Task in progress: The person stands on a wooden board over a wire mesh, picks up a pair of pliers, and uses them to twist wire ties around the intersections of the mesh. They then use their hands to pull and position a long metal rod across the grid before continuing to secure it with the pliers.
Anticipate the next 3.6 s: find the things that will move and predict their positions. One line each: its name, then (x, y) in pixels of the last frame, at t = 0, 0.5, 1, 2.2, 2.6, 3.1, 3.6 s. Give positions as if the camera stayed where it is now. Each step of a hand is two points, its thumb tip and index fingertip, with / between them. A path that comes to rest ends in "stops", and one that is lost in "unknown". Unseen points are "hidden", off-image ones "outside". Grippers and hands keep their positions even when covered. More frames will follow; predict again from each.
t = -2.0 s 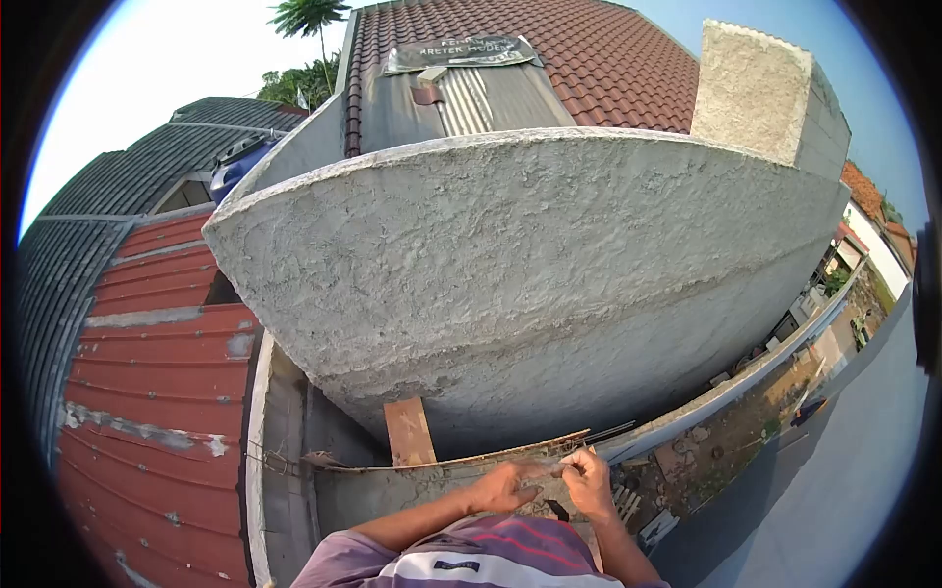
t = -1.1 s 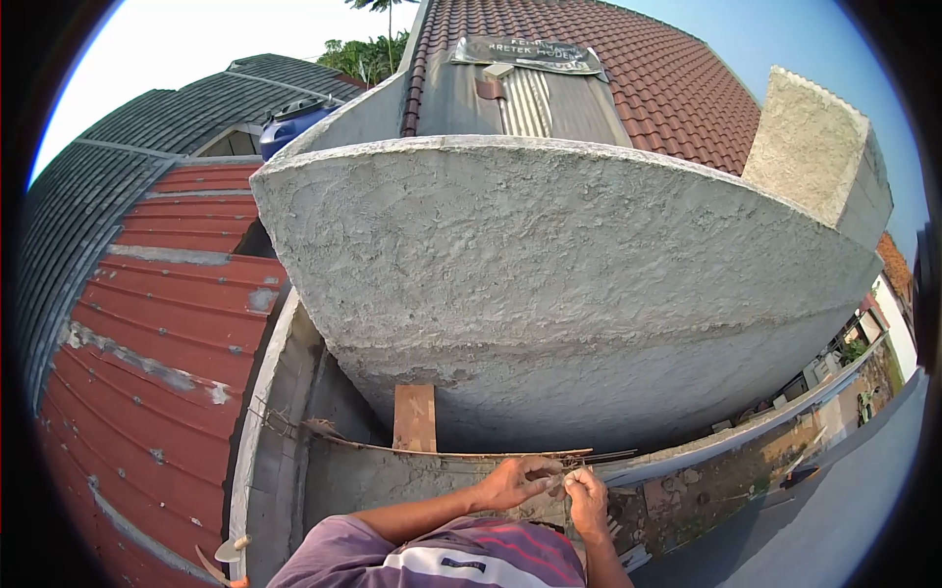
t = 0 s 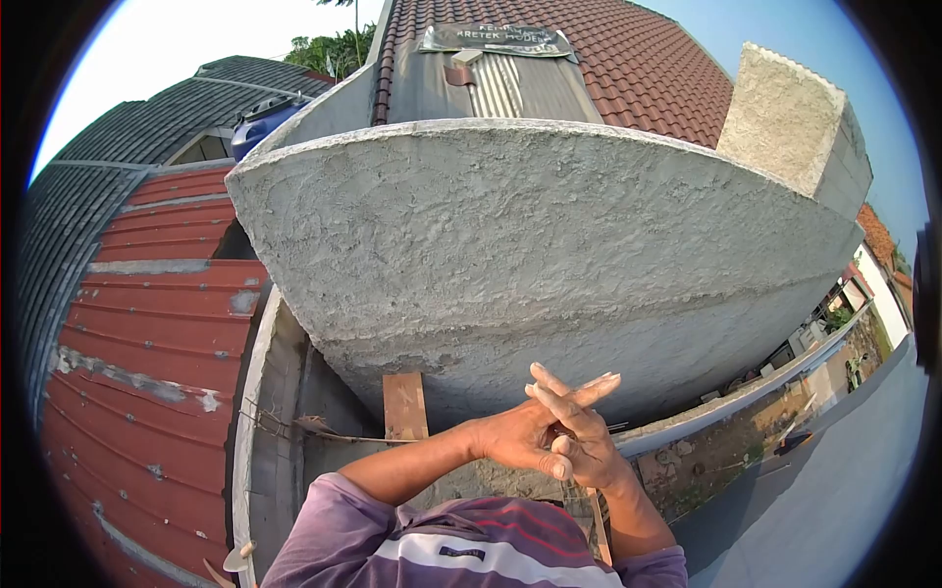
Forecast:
left hand: (563, 473)/(605, 382) (547, 424)/(541, 332) (577, 395)/(565, 446) (543, 381)/(522, 381) (555, 360)/(540, 351) (580, 377)/(572, 358) (571, 366)/(556, 379)
right hand: (569, 453)/(540, 382) (585, 447)/(625, 345) (459, 510)/(485, 444) (622, 379)/(658, 383) (597, 379)/(615, 338) (593, 364)/(582, 340) (614, 377)/(631, 335)

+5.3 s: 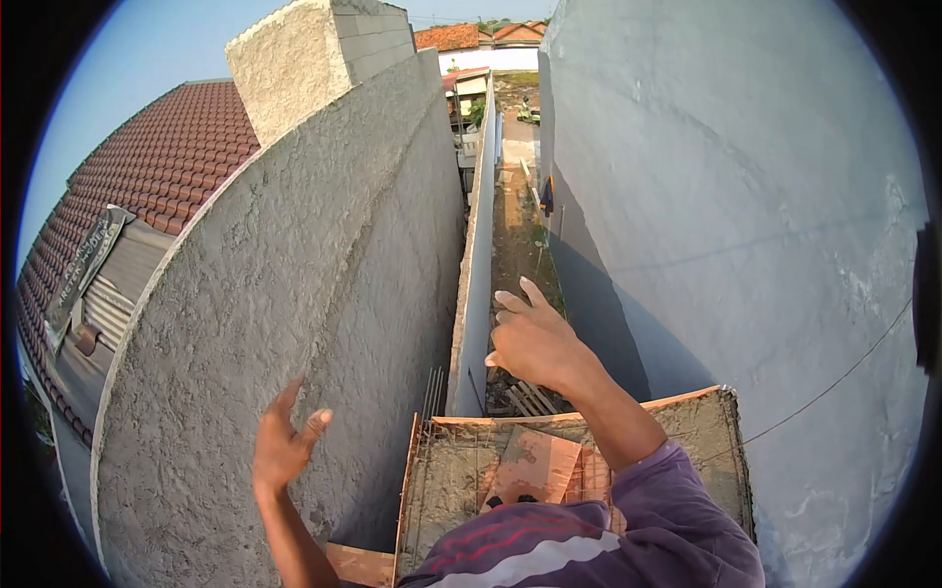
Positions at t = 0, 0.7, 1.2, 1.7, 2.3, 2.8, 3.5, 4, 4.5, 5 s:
left hand: (308, 469)/(327, 408) (364, 386)/(364, 368) (524, 418)/(492, 349) (502, 449)/(507, 387) (506, 458)/(477, 442) (519, 432)/(529, 409) (646, 444)/(658, 444) (637, 489)/(653, 483) (591, 502)/(600, 496) (586, 535)/(596, 525)
right hand: (501, 358)/(486, 310) (558, 337)/(490, 329) (471, 401)/(440, 333) (442, 449)/(421, 349) (457, 431)/(459, 373) (596, 555)/(601, 557) (588, 587)/outside outside outside outside

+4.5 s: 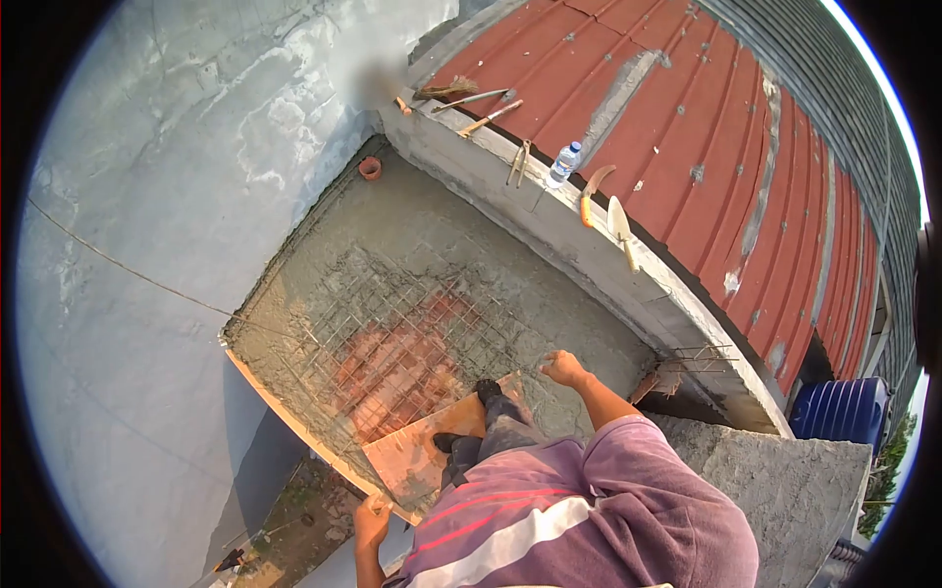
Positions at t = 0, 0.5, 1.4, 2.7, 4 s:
left hand: (389, 506)/(378, 495) (415, 490)/(400, 480) (443, 492)/(430, 485) (431, 517)/(431, 517) (414, 526)/(415, 525)
right hand: (540, 370)/(546, 359) (573, 361)/(578, 353) (543, 370)/(544, 362) (501, 443)/(507, 437) (470, 453)/(482, 445)

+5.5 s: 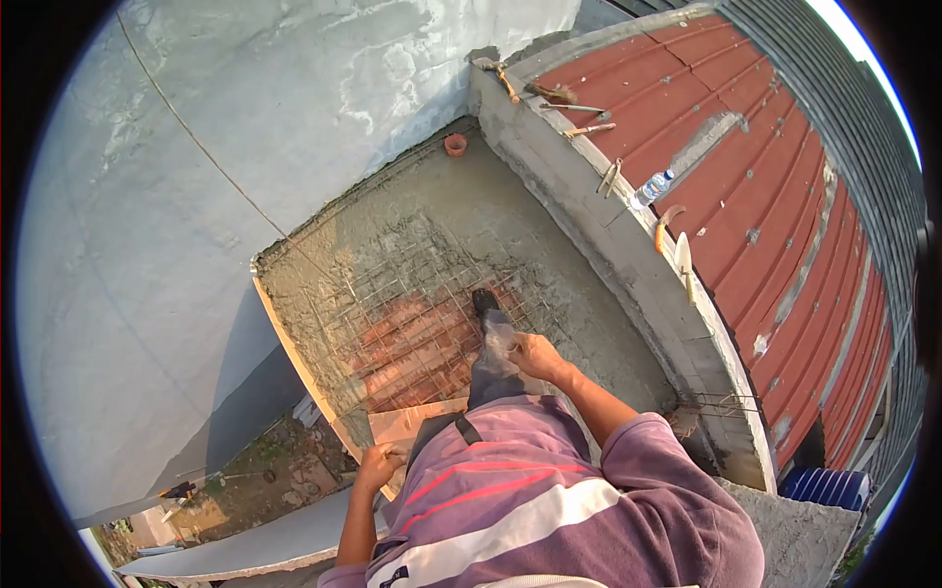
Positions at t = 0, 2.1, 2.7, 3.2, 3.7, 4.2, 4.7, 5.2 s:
metal pliers: (609, 178) (609, 178) (609, 178) (609, 178) (609, 178) (611, 176) (546, 273) (514, 409)
left hand: (401, 459)/(400, 452) (404, 379)/(409, 378) (405, 355)/(408, 359) (406, 309)/(406, 319) (439, 154)/(430, 146) (422, 342)/(410, 354) (435, 462)/(424, 469) (430, 506)/(425, 513)
right hand: (509, 354)/(514, 348) (532, 84)/(532, 86) (534, 81)/(534, 86) (522, 75)/(526, 82) (450, 147)/(455, 148) (593, 187)/(610, 173) (538, 298)/(544, 298) (534, 427)/(535, 419)

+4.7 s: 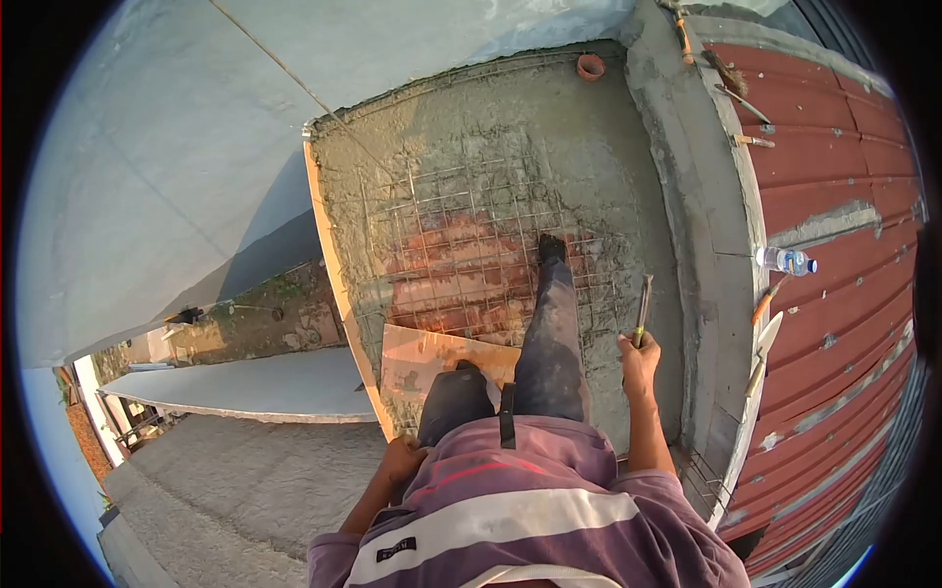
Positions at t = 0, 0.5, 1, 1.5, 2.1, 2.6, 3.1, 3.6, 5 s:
metal pliers: (643, 312) (531, 443) (542, 354) (517, 295) stops
thin tie wire: hidden hidden hidden hidden (438, 265) (443, 267) (446, 269) (455, 261) (493, 238)
left hand: (429, 450)/(417, 447) (408, 488)/(401, 489) (368, 363)/(369, 381) (403, 236)/(412, 249) (356, 209)/(370, 215) (372, 205)/(390, 201) (391, 208)/(405, 201) (397, 205)/(409, 202) (393, 211)/(396, 217)
right hand: (620, 338)/(626, 340) (541, 469)/(546, 460) (543, 376)/(556, 368) (514, 307)/(528, 289) (438, 264)/(440, 267) (444, 267)/(444, 268) (447, 269)/(449, 272) (458, 265)/(459, 268) (493, 236)/(494, 240)

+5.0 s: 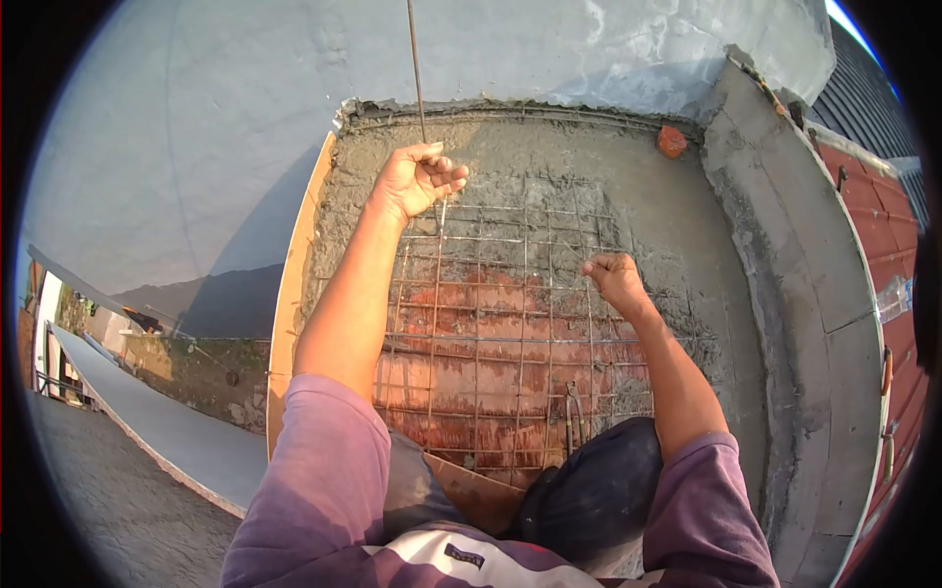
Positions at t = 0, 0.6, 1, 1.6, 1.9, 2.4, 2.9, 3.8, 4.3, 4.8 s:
thin tie wire: (583, 270) (557, 220) (569, 214) (569, 222) (568, 220) (583, 234) (592, 224) (575, 220) (558, 260) (539, 272)
left hand: (437, 143)/(437, 153) (561, 185)/(556, 194) (569, 182)/(570, 189) (572, 194)/(571, 201) (571, 172)/(576, 181) (561, 167)/(570, 172) (556, 159)/(556, 152) (502, 151)/(503, 150) (508, 213)/(505, 218) (426, 203)/(426, 201)
right hand: (584, 265)/(584, 276) (550, 234)/(554, 227) (570, 220)/(578, 236) (569, 220)/(573, 244) (565, 221)/(574, 254) (576, 226)/(573, 250) (589, 218)/(583, 239) (583, 227)/(578, 243) (574, 262)/(578, 274) (570, 275)/(569, 270)

